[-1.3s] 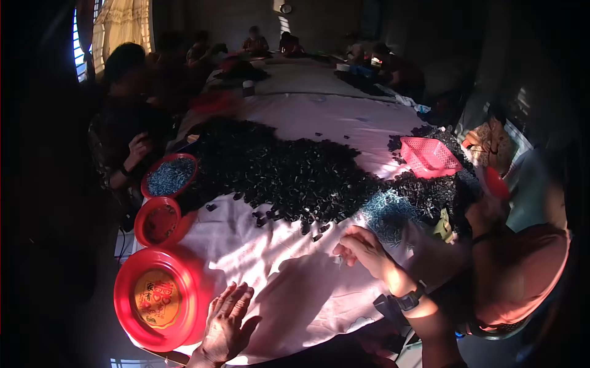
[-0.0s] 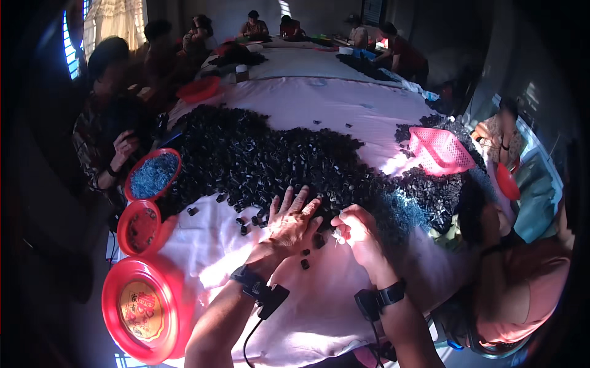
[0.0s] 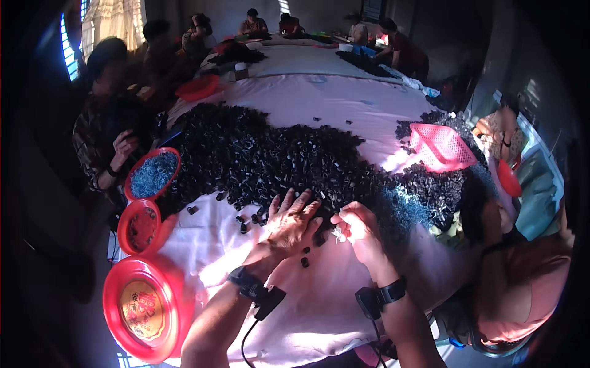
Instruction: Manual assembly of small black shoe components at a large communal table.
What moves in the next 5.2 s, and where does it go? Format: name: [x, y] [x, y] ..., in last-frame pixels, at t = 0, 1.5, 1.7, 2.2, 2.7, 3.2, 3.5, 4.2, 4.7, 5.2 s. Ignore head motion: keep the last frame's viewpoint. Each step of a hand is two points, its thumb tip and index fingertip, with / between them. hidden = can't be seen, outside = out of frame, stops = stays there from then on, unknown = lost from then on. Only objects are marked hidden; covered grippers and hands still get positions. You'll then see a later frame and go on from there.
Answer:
left hand: [314, 224]/[314, 201] [279, 281]/[290, 271] [281, 280]/[291, 271] [282, 278]/[295, 272] [285, 279]/[298, 270] [286, 280]/[297, 274] [278, 275]/[288, 269] stops
right hand: [339, 214]/[339, 216] [293, 274]/[291, 267] [293, 276]/[287, 269] [294, 275]/[287, 266] [295, 276]/[292, 267] [295, 277]/[294, 268] [307, 265]/[302, 259] [315, 253]/[312, 245] [298, 273]/[289, 260] [297, 273]/[290, 262]

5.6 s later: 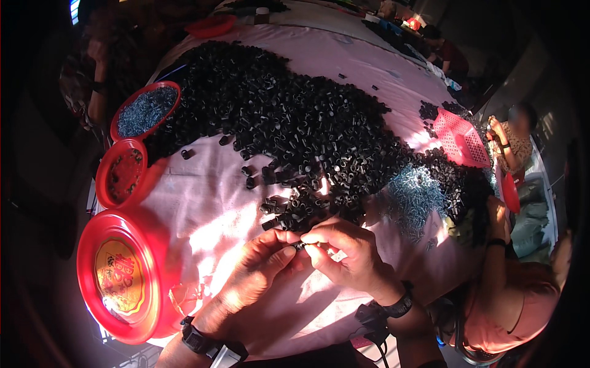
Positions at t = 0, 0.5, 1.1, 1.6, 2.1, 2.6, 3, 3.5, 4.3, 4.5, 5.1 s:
left hand: [292, 249]/[298, 241] [295, 256]/[295, 246] [301, 260]/[304, 245] [299, 251]/[303, 246] [296, 244]/[304, 245] [290, 242]/[303, 240] [294, 247]/[311, 249] [292, 243]/[310, 248] [293, 248]/[312, 249] [295, 250]/[312, 251] [298, 252]/[304, 246]
right hand: [311, 247]/[307, 234] [311, 251]/[312, 244] [313, 252]/[313, 251] [305, 254]/[303, 242] [301, 256]/[298, 231] [296, 255]/[293, 227] [303, 256]/[297, 230] [298, 258]/[294, 228] [303, 257]/[294, 235] [305, 258]/[296, 234] [315, 250]/[301, 233]

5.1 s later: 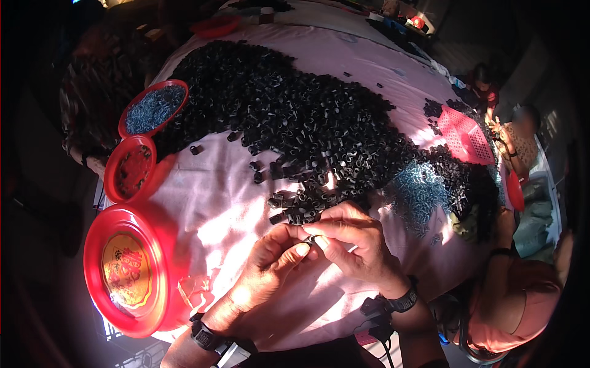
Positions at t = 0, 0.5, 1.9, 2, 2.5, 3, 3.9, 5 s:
left hand: [305, 244]/[311, 238] [308, 249]/[306, 240] [303, 246]/[305, 236] [303, 246]/[303, 236] [301, 236]/[305, 239] [295, 237]/[303, 235] [297, 239]/[312, 242] [305, 245]/[306, 236]
right hand: [322, 242]/[309, 225] [321, 244]/[316, 230] [317, 242]/[314, 237] [317, 240]/[313, 235] [305, 248]/[299, 223] [299, 250]/[297, 220] [301, 251]/[297, 226] [319, 237]/[306, 225]

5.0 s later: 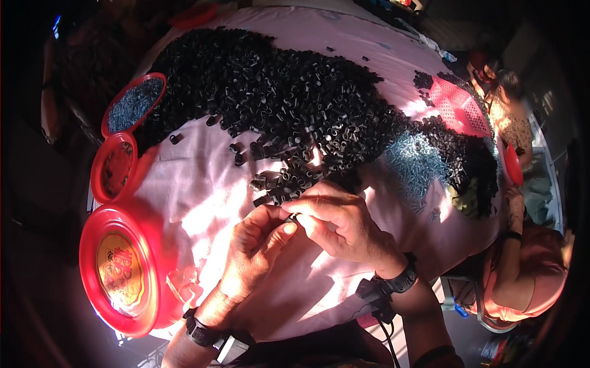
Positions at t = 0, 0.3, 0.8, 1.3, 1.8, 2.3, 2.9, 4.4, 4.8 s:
small black plastic clip: [293, 217] [293, 219] [294, 225] [290, 221] [280, 219] [277, 220] [277, 222] hidden [132, 244]
left hand: [292, 227]/[293, 218] [293, 227]/[292, 218] [292, 232]/[287, 222] [289, 229]/[289, 218] [278, 221]/[287, 218] [274, 217]/[284, 214] [273, 219]/[292, 225] [285, 228]/[309, 229] [114, 254]/[139, 247]
right hand: [305, 218]/[290, 206] [306, 219]/[303, 209] [305, 224]/[308, 219] [304, 223]/[301, 215] [288, 238]/[278, 208] [284, 237]/[272, 204] [284, 234]/[275, 206] [292, 238]/[287, 211] [313, 191]/[312, 181]

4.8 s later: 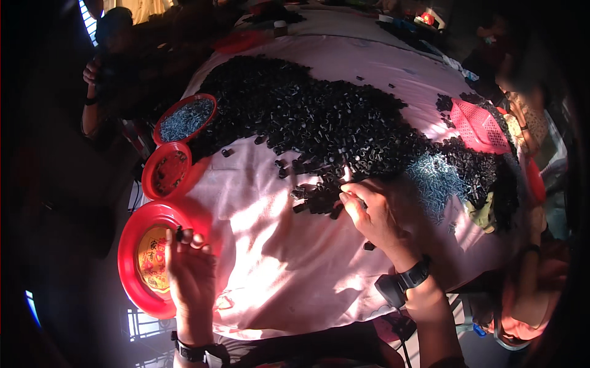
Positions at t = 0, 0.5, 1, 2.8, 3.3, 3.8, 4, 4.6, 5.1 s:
small black plastic clip: [180, 234] [139, 233] stops
small black plastic clip: hidden hidden hidden [322, 224] [319, 220] [306, 211] [309, 213] [316, 214] [316, 215]
left hand: [165, 237]/[188, 234] [286, 282]/[278, 247] [316, 317]/[314, 268] [320, 229]/[321, 218] [321, 228]/[321, 215] [305, 217]/[307, 206] [308, 218]/[311, 207] [317, 220]/[321, 212] [318, 221]/[320, 213]
right hand: [342, 201]/[342, 193] [367, 198]/[365, 199] [402, 198]/[402, 195] [333, 224]/[333, 222] [334, 220]/[325, 214] [358, 199]/[356, 194] [350, 205]/[348, 197] [324, 216]/[324, 209] [329, 213]/[321, 204]

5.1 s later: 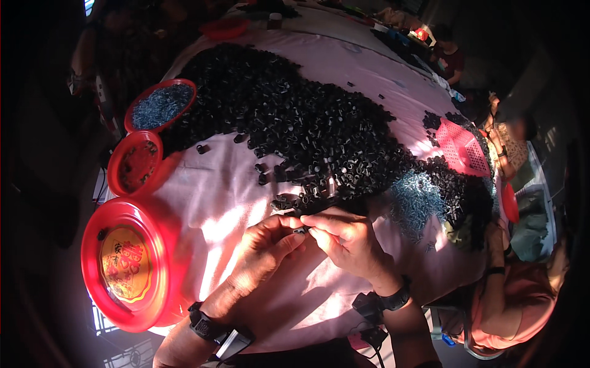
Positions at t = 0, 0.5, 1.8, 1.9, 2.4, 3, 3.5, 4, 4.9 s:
small black plastic clip: [301, 230] [303, 232] [301, 231] [301, 231] [300, 229] [305, 231] [306, 231] [309, 239] [264, 235]
left hand: [302, 236]/[304, 227] [300, 239]/[299, 227] [298, 238]/[298, 229] [300, 237]/[300, 227] [296, 236]/[299, 229] [302, 232]/[310, 234] [300, 229]/[313, 235] [301, 232]/[317, 245] [250, 237]/[275, 242]
right hand: [315, 229]/[308, 219] [314, 233]/[313, 227] [312, 234]/[312, 229] [313, 233]/[313, 229] [311, 234]/[309, 224] [305, 244]/[303, 219] [306, 245]/[301, 217] [307, 249]/[300, 224] [319, 227]/[322, 206]

